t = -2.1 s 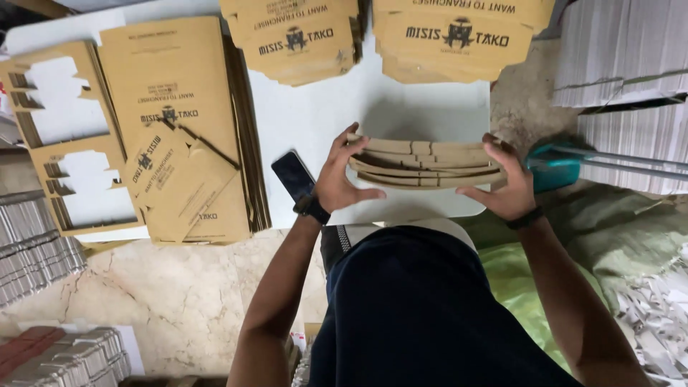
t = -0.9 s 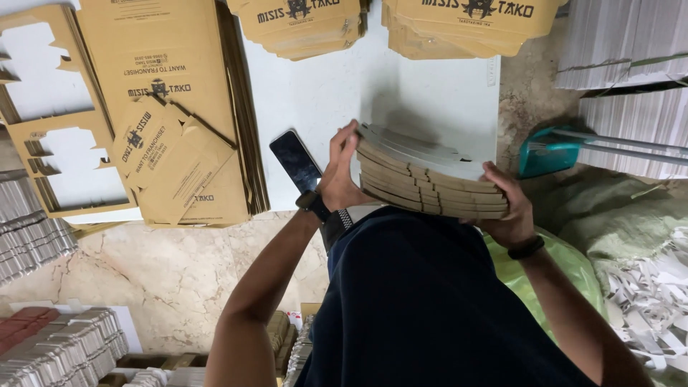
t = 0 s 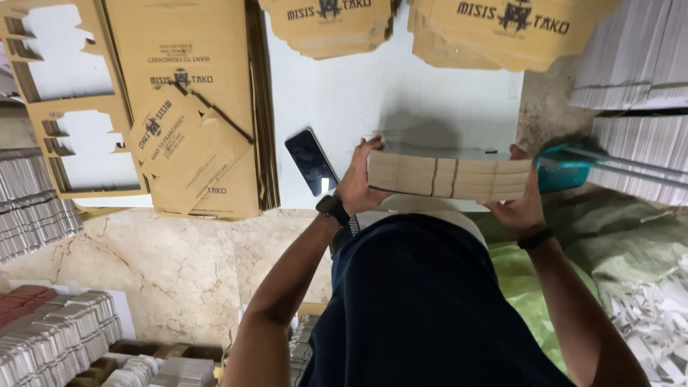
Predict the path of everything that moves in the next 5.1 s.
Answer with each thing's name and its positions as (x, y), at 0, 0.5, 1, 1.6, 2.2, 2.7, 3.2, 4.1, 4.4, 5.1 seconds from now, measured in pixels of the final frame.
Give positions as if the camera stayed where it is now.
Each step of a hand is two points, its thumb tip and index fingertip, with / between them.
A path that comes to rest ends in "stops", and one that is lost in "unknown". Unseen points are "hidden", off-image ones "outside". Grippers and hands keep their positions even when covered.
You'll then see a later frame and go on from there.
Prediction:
thick stack of brown box blanks: (447, 174) (383, 145) outside outside outside stops
thin bunch of brown box blanks: (190, 147) (190, 147) (190, 147) (190, 147) (190, 147) (191, 146) (82, 146) outside outside outside
left hand: (398, 192)/(379, 143) (321, 153)/(272, 92) outside outside (158, 172)/(128, 176) (161, 173)/(164, 184) (90, 198)/(77, 197) (93, 104)/(36, 54) (140, 134)/(117, 104) (198, 137)/(192, 115)
right hand: (478, 202)/(526, 148) (432, 140)/(463, 93) outside outside (278, 113)/(271, 100) (242, 136)/(254, 117) (191, 127)/(203, 72) outside outside (371, 108)/(382, 124)

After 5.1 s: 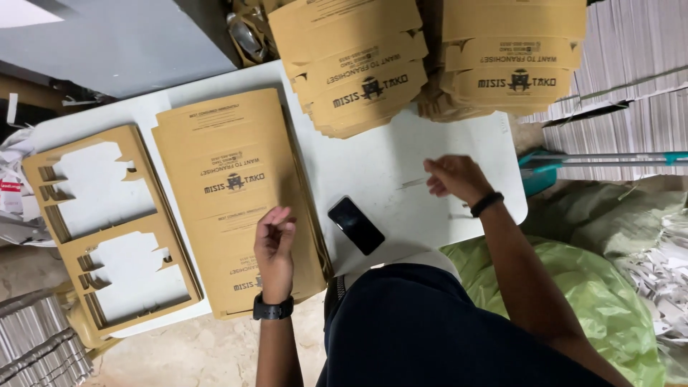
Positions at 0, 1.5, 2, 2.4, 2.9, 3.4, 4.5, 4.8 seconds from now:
tall uneven pile of brown box blanks: (514, 52) (492, 43) (445, 98) stops
bunch of large printed die-cut cardboard sheets: (237, 199) (237, 199) (237, 199) (237, 199) (238, 204) (223, 225) (214, 222) (219, 222)
left hand: (290, 225)/(280, 208) (473, 95)/(454, 82) (381, 270)/(362, 264) (237, 326)/(227, 324) (230, 291)/(224, 288) (211, 297)/(215, 293) (199, 293)/(197, 273) (208, 293)/(208, 280)
right hand: (424, 164)/(431, 174) (588, 42)/(577, 31) (502, 183)/(506, 176) (391, 233)/(388, 225) (311, 256)/(328, 236) (289, 259)/(307, 247) (271, 264)/(284, 243) (285, 262)/(309, 235)

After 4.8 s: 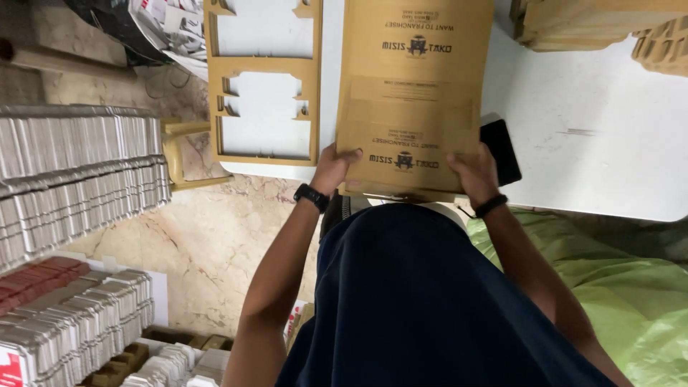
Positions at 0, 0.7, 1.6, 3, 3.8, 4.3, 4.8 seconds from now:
bunch of large printed die-cut cardboard sheets: (412, 81) (418, 35) (395, 102) (402, 57) (401, 71) (398, 91) (397, 97)
left hand: (366, 150)/(357, 143) (350, 98)/(346, 78) (349, 184)/(329, 172) (358, 76)/(351, 80) (349, 108)/(340, 98) (345, 122)/(348, 124) (334, 145)/(338, 128)
right hand: (438, 155)/(465, 140) (457, 113)/(474, 93) (425, 191)/(436, 181) (448, 62)/(452, 74) (430, 113)/(446, 90) (447, 123)/(451, 132) (464, 138)/(461, 144)

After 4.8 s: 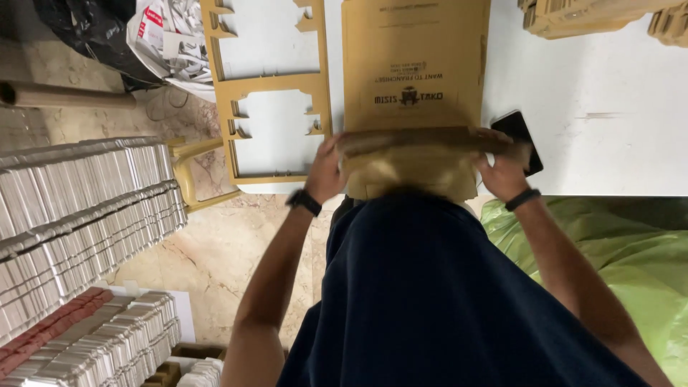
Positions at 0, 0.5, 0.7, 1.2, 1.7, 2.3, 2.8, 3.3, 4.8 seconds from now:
bunch of large printed die-cut cardboard sheets: (414, 108) (413, 126) (412, 100) (411, 107) (406, 112) (408, 109) (404, 102) (406, 106) (406, 117)
left hand: (353, 161)/(355, 144) (361, 184)/(352, 169) (365, 171)/(363, 162) (362, 197)/(356, 196) (361, 194)/(354, 193) (370, 194)/(358, 190) (362, 169)/(344, 172) (364, 163)/(359, 173) (362, 177)/(356, 187)
right hand: (484, 140)/(480, 145) (473, 172)/(479, 161) (460, 160)/(476, 149) (394, 184)/(398, 186) (364, 195)/(379, 206) (376, 194)/(388, 200) (370, 193)/(381, 198) (354, 153)/(372, 168) (370, 170)/(377, 178)

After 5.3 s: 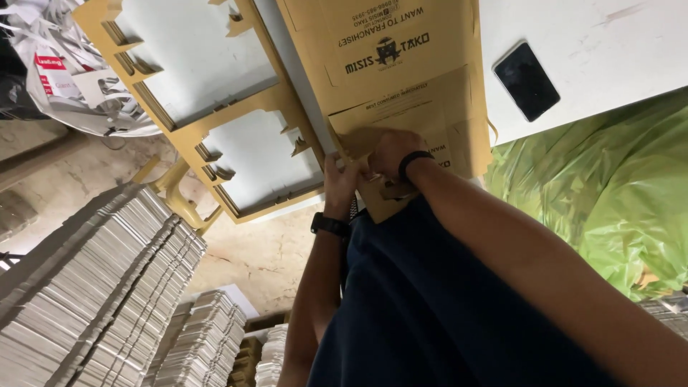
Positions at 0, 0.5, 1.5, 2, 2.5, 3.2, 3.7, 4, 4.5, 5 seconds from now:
bunch of large printed die-cut cardboard sheets: (392, 86) (414, 80) (408, 102) (398, 86) (399, 85) (390, 83) (387, 85) (394, 86) stops
left hand: (360, 158)/(352, 159) (384, 168)/(365, 160) (370, 187)/(362, 173) (469, 122)/(413, 82) (489, 136)/(437, 87) (467, 148)/(450, 89) (454, 151)/(450, 90) (457, 154)/(449, 91) (464, 144)/(436, 91) (448, 132)/(435, 84)
right hand: (376, 159)/(383, 165) (381, 149)/(388, 152) (488, 155)/(483, 160) (478, 148)/(480, 144) (493, 136)/(495, 131) (474, 144)/(473, 142) (462, 139)/(458, 152) (466, 137)/(465, 150) (476, 116)/(492, 125) (455, 124)/(487, 126)

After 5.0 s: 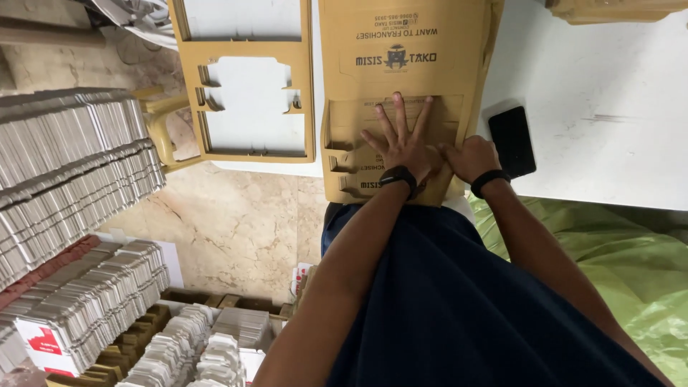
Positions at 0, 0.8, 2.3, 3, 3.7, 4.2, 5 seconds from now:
bunch of large printed die-cut cardboard sheets: (400, 88) (402, 88) (400, 85) (411, 99) (405, 79) (402, 96) (443, 90)
fanned bunch of brown box blanks: hidden hidden (397, 149) (411, 153) (448, 215) (594, 311) (525, 220)
left hand: (427, 152)/(429, 98) (436, 159)/(428, 98) (417, 207)/(417, 190) (415, 207)/(416, 196) (435, 180)/(431, 172) (443, 220)/(459, 180) (480, 230)/(468, 183)
right hand: (434, 146)/(461, 163) (452, 138)/(444, 160) (423, 206)/(425, 201) (408, 177)/(412, 184) (456, 230)/(472, 226) (587, 375)/(638, 359) (593, 201)/(635, 153)

